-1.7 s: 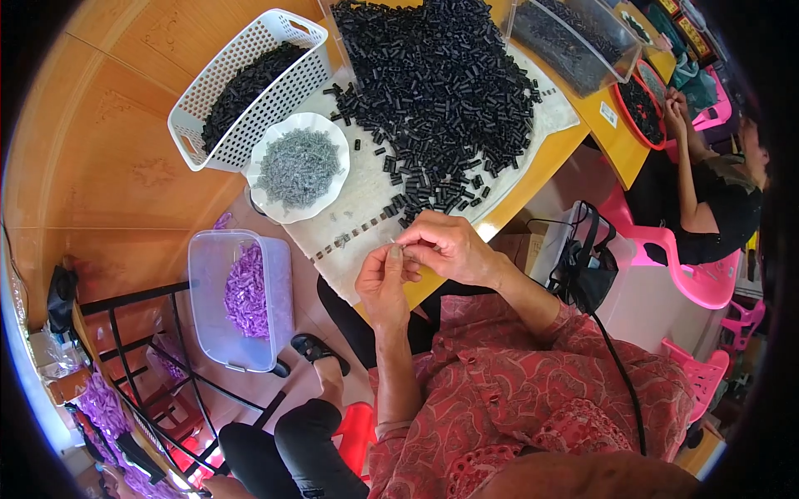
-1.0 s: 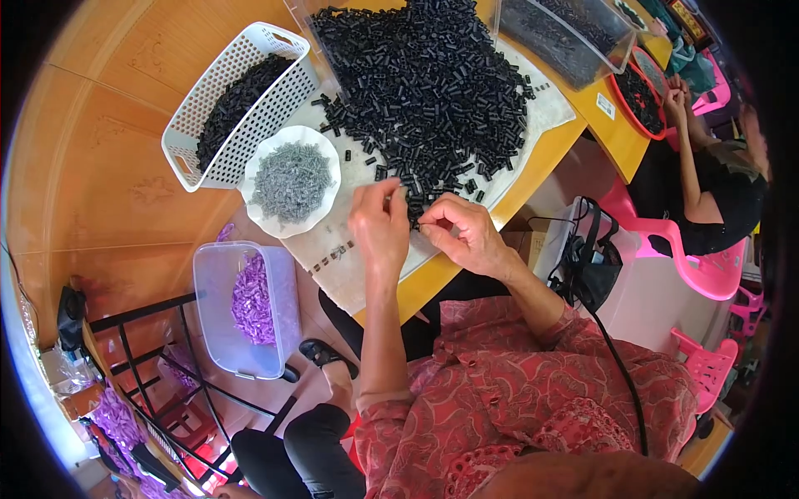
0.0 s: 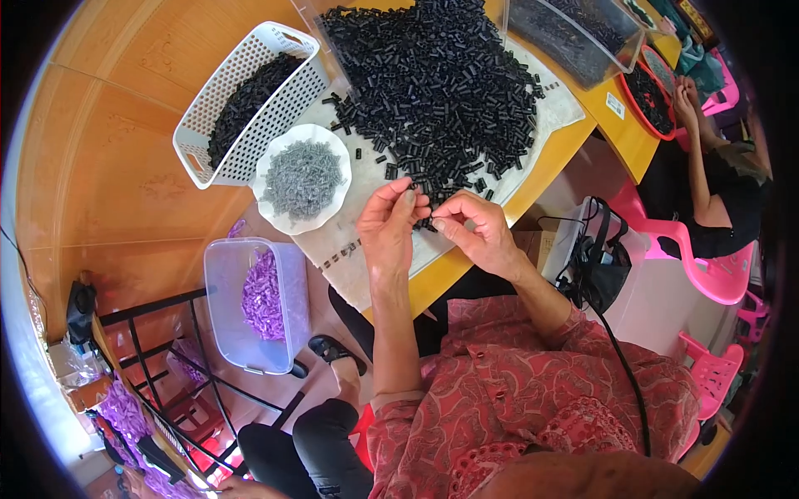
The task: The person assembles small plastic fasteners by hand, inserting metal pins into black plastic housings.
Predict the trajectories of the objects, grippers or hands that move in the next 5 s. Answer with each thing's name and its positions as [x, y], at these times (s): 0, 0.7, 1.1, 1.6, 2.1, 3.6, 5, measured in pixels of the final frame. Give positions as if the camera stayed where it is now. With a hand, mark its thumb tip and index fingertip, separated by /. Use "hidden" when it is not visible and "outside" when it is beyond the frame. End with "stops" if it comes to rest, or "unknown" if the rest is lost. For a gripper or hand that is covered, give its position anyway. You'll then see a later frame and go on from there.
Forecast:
black plastic housing: [413, 188] [420, 242] [423, 257] [417, 273] [408, 273] hidden [393, 260]
left hand: [408, 194]/[407, 180] [419, 249]/[413, 229] [423, 263]/[416, 245] [416, 280]/[412, 259] [408, 279]/[406, 264] unknown
right hand: [441, 225]/[440, 217] [438, 245]/[432, 239] [440, 258]/[437, 255] [432, 273]/[427, 267] [421, 266]/[423, 267] [444, 64]/[444, 52] [403, 111]/[404, 99]

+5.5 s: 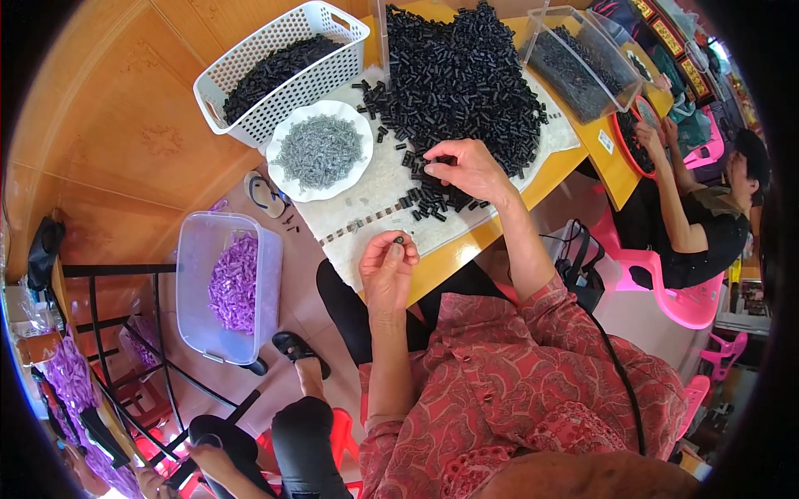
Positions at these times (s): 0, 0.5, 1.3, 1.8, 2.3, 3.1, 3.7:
right hand: [433, 171]/[429, 160] [452, 147]/[438, 151] [450, 164]/[441, 157] [423, 225]/[418, 218] [467, 166]/[466, 162] [464, 161]/[464, 157] [473, 165]/[469, 158]

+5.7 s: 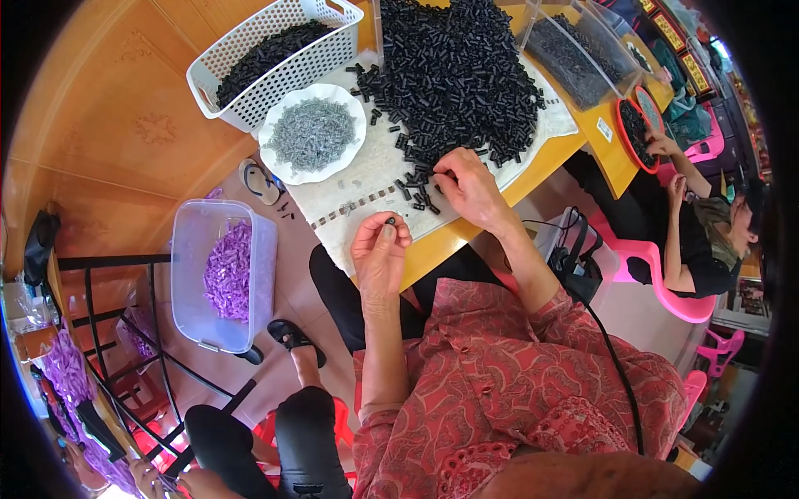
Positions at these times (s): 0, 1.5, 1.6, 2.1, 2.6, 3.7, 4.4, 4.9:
right hand: [443, 177]/[443, 172] [434, 155]/[432, 146] [418, 163]/[416, 151] [463, 120]/[456, 115] [429, 107]/[420, 90] [470, 130]/[464, 126] [431, 123]/[430, 117] [480, 118]/[470, 110]

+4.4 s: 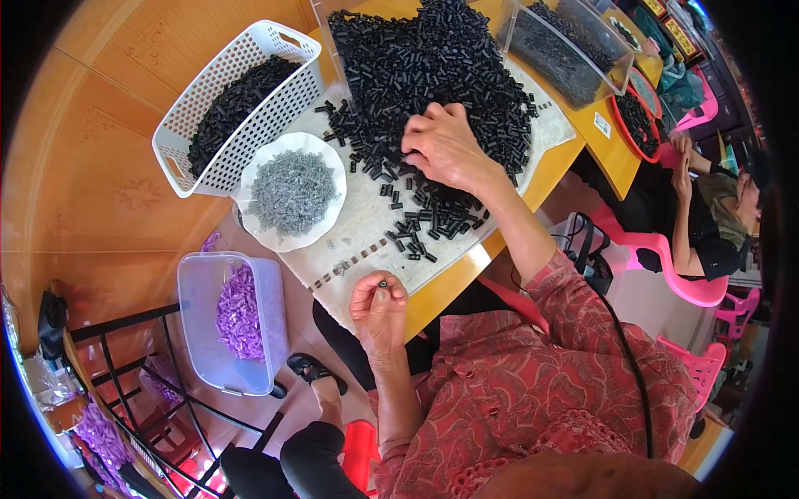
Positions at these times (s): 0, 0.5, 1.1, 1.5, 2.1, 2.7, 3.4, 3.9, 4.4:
right hand: [416, 157]/[414, 151] [469, 143]/[457, 138] [429, 161]/[411, 160] [448, 169]/[428, 167] [472, 170]/[462, 173] [448, 167]/[428, 163] [460, 177]/[450, 182] [439, 172]/[413, 165] [443, 163]/[435, 161]

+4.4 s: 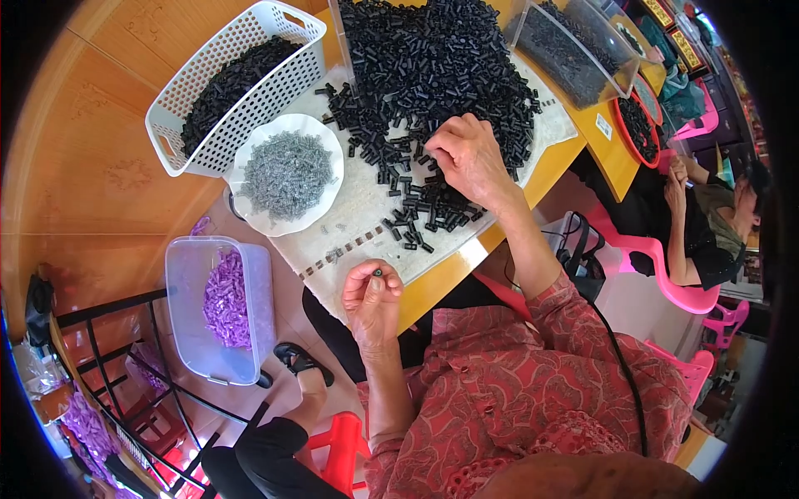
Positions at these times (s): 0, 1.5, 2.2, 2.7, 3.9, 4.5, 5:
black plastic housing: [377, 272] [375, 269] [379, 311] [349, 335] [375, 277] [391, 287] [392, 305]
small black plastic piece: hidden [435, 163] [340, 273] hidden hidden hidden hidden
black fastener pin: hidden hidden hidden hidden hidden [408, 283] [406, 308]
left hand: [376, 282]/[371, 266] [375, 278]/[371, 263] [376, 320]/[375, 301] [350, 345]/[344, 326] [373, 286]/[370, 270] [390, 296]/[383, 277] [391, 313]/[384, 292]
right hand: [443, 152]/[435, 150] [447, 161]/[442, 161] [343, 260]/[339, 260] [269, 255]/[266, 249] [423, 157]/[428, 156] [419, 281]/[410, 274] [421, 305]/[409, 299]

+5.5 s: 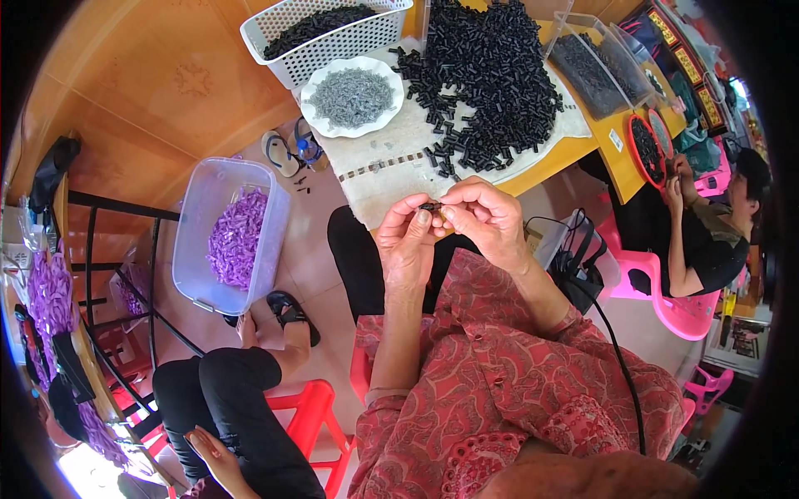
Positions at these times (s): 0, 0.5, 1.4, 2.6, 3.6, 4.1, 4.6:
black plastic housing: [427, 207] [434, 210] [434, 215] [425, 214] [434, 222] [437, 222] [427, 218]
left hand: [423, 214]/[423, 196] [436, 220]/[430, 200] [433, 222]/[431, 209] [430, 223]/[424, 205] [437, 227]/[435, 216] [436, 228]/[435, 217] [425, 225]/[424, 207]
right hand: [452, 211]/[447, 202] [453, 213]/[452, 205] [454, 222]/[451, 209] [447, 218]/[444, 208] [450, 223]/[451, 217] [451, 224]/[452, 219] [443, 229]/[443, 221]

